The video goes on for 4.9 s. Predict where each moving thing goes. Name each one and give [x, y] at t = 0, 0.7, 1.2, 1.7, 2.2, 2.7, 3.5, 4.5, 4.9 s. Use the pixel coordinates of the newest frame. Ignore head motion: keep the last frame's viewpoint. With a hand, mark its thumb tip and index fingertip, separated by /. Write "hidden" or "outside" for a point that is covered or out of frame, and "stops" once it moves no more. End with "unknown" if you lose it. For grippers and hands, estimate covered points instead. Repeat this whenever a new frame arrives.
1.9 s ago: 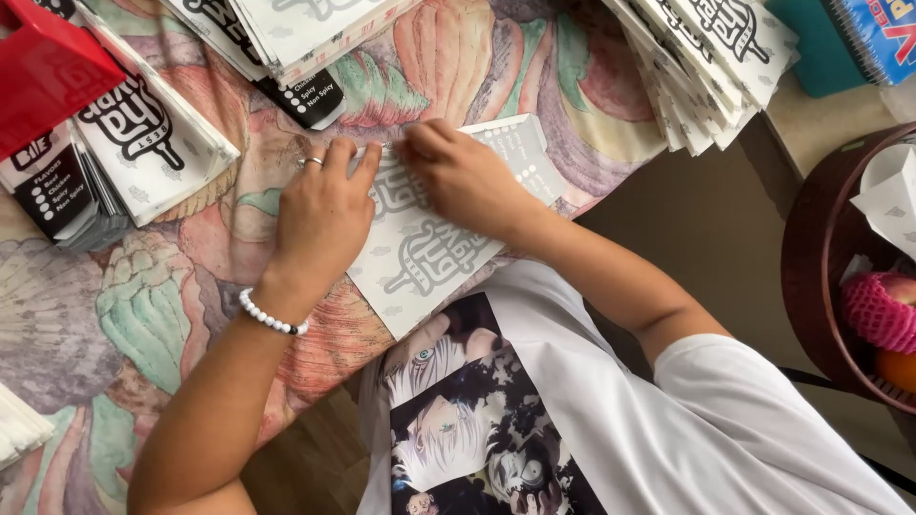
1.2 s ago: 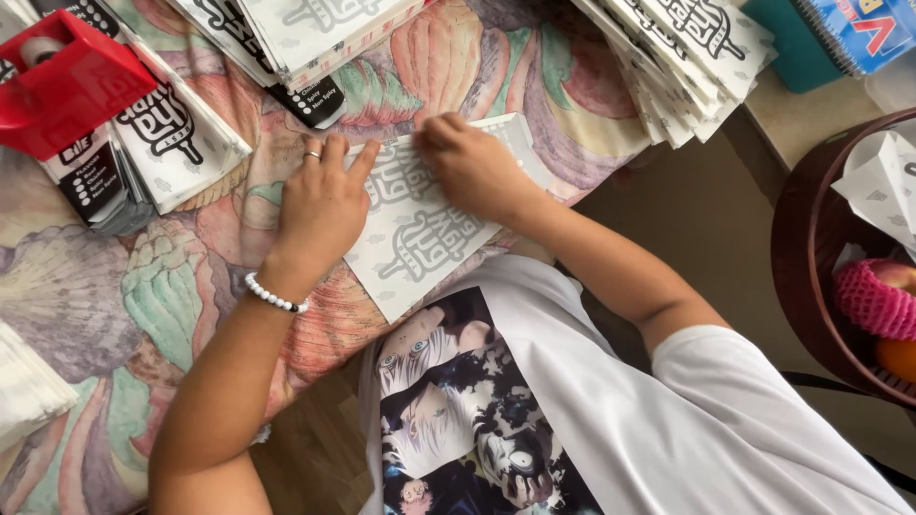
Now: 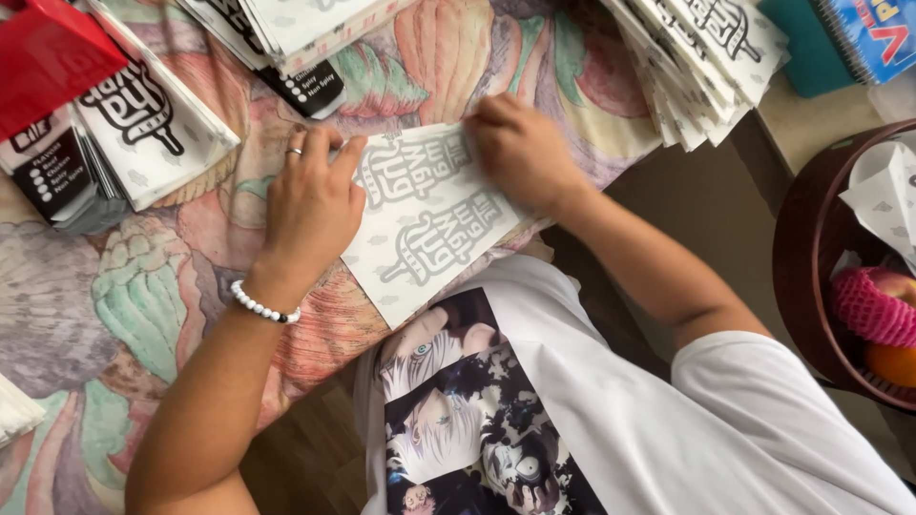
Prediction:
printed shawarma paper wrapper: [434, 212] [437, 211] [434, 213] [434, 212] [433, 215] [435, 209] [438, 215] [462, 108] [447, 161]
left hand: [346, 185]/[359, 143] [346, 180]/[356, 144] [348, 180]/[362, 144] [343, 182]/[360, 147] [344, 175]/[358, 142] [353, 163]/[359, 144] [421, 155]/[408, 147] [388, 290]/[422, 213] [325, 167]/[298, 131]
right hand: [473, 139]/[473, 141] [420, 147]/[424, 154] [435, 151]/[433, 154] [505, 134]/[492, 130] [399, 173]/[386, 143] [517, 133]/[506, 125] [518, 141]/[510, 103] [528, 65]/[530, 48] [407, 99]/[398, 96]

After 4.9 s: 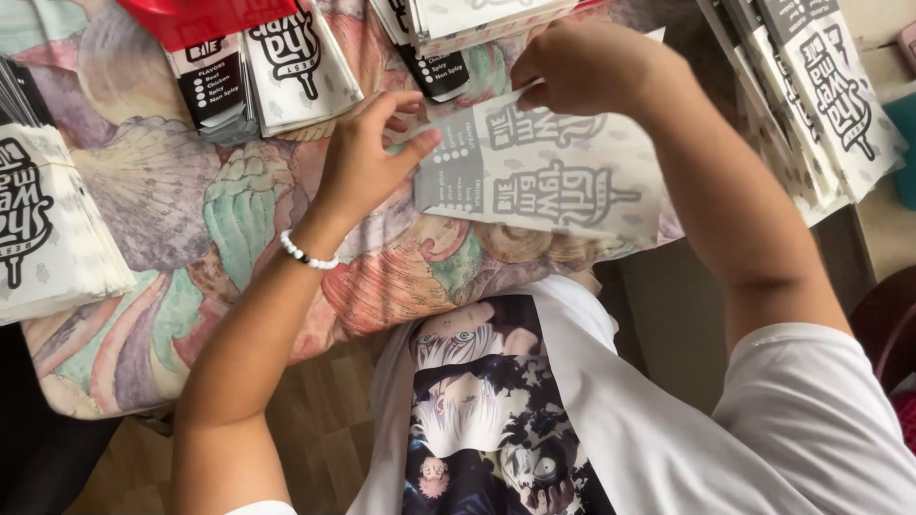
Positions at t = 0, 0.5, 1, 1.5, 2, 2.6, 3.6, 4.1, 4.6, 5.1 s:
printed shawarma paper wrapper: [544, 164] [504, 136] [533, 156] [523, 169] [517, 164] [513, 168] [529, 165] stops
left hand: [438, 138]/[424, 101] [412, 131]/[414, 118] [426, 197]/[437, 195] [429, 202]/[434, 205] [428, 202]/[433, 207] [419, 207]/[426, 212] [426, 208]/[436, 212] [425, 206]/[436, 205] [414, 207]/[436, 202] [425, 202]/[444, 196]
right hand: [524, 100]/[516, 96] [496, 136]/[500, 128] [490, 222]/[486, 210] [465, 204]/[471, 200] [464, 198]/[469, 199] [510, 201]/[499, 196] [580, 192]/[562, 188] [597, 184]/[579, 186] [592, 186]/[581, 182] [590, 197]/[570, 182]

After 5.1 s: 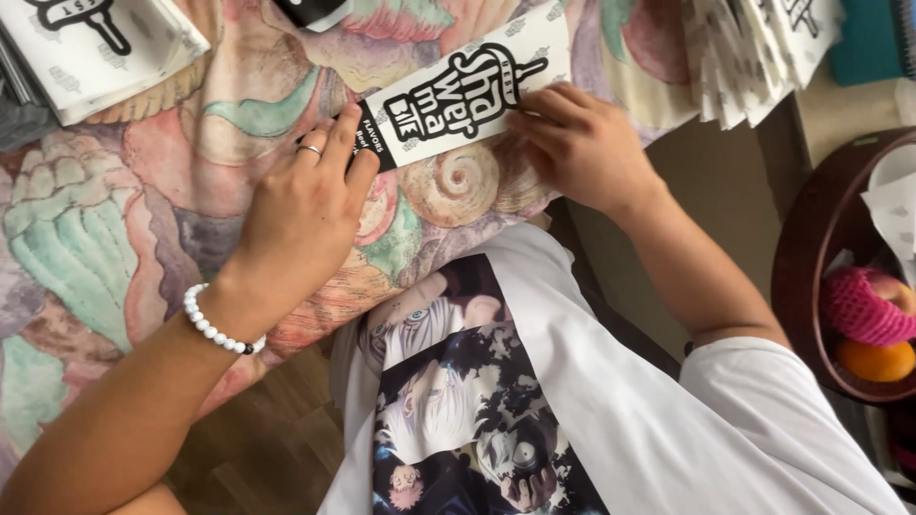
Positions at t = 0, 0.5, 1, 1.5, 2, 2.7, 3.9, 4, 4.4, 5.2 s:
left hand: [335, 177]/[358, 164] [346, 171]/[354, 166] [337, 173]/[354, 167] [343, 172]/[375, 151] [324, 191]/[412, 147] [341, 174]/[380, 143] [326, 182]/[355, 133] [299, 168]/[362, 135] [301, 186]/[386, 135] [329, 185]/[406, 157]
right hand: [531, 133]/[506, 120] [359, 146]/[354, 101] [405, 80]/[433, 96] [550, 8]/[559, 40] [420, 39]/outside [420, 80]/[396, 51] outside outside [439, 165]/[420, 146] [524, 120]/[506, 120]

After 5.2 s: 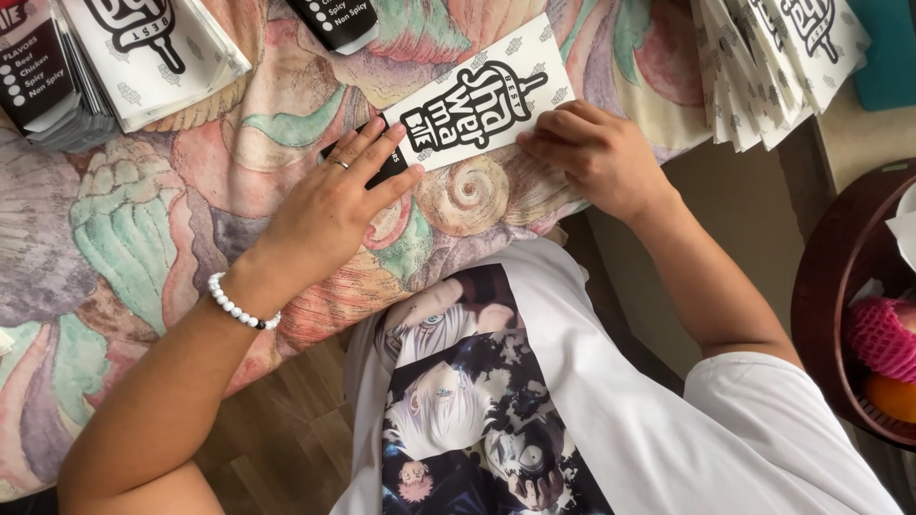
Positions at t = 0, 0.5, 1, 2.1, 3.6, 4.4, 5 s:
printed shawarma paper wrapper: [458, 109] [466, 108] [466, 107] [459, 111] [462, 113] [461, 142] outside
left hand: [351, 195]/[423, 172] [356, 184]/[402, 171] [346, 183]/[410, 165] [387, 186]/[416, 170] [387, 140]/[365, 121] [387, 145]/[363, 156] outside
right hand: [538, 140]/[520, 140] [566, 128]/[548, 124] [572, 128]/[549, 126] [461, 129]/[437, 95] [550, 148]/[534, 143] [551, 109]/[577, 28] outside

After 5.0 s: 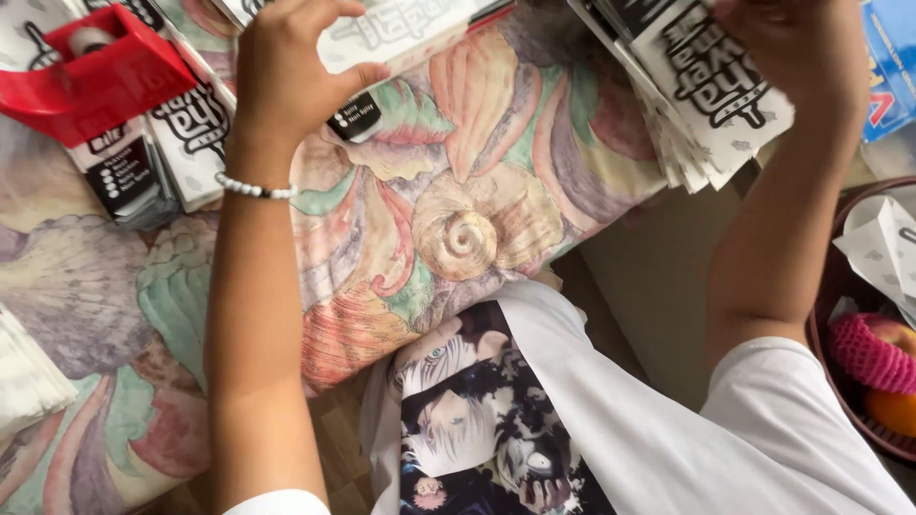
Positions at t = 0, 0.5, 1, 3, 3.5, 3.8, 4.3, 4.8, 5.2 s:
printed shawarma paper wrapper: [408, 21] [391, 3] [382, 25] [386, 1] outside [400, 3] [393, 81] [402, 105] [407, 119]
left hand: [390, 72]/[360, 13] [339, 54]/[335, 52] [342, 48]/[310, 33] [325, 25]/[312, 18] [329, 2]/[304, 12] unknown
right hand: [723, 2]/[731, 7] [421, 30]/outside [355, 47]/[369, 45] [360, 14]/[364, 16] unknown

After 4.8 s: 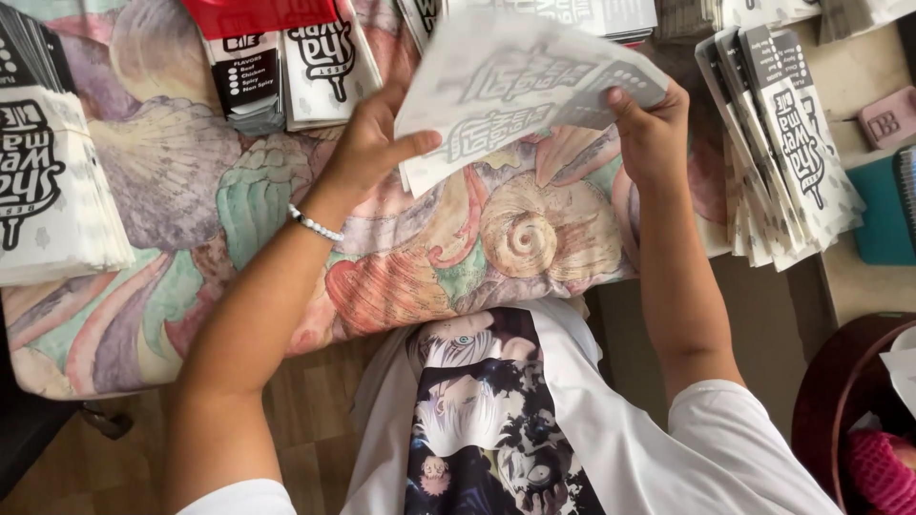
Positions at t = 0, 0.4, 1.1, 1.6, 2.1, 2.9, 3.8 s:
left hand: [439, 132]/[426, 73] [429, 113]/[440, 98] [439, 118]/[441, 102] [441, 119]/[438, 89] [439, 111]/[438, 97] [424, 99]/[428, 87] [440, 108]/[444, 100]
right hand: [611, 91]/[608, 76] [601, 98]/[612, 63] [596, 100]/[597, 76] [591, 104]/[610, 46] [582, 116]/[586, 83] [581, 112]/[586, 92] [571, 117]/[580, 84]

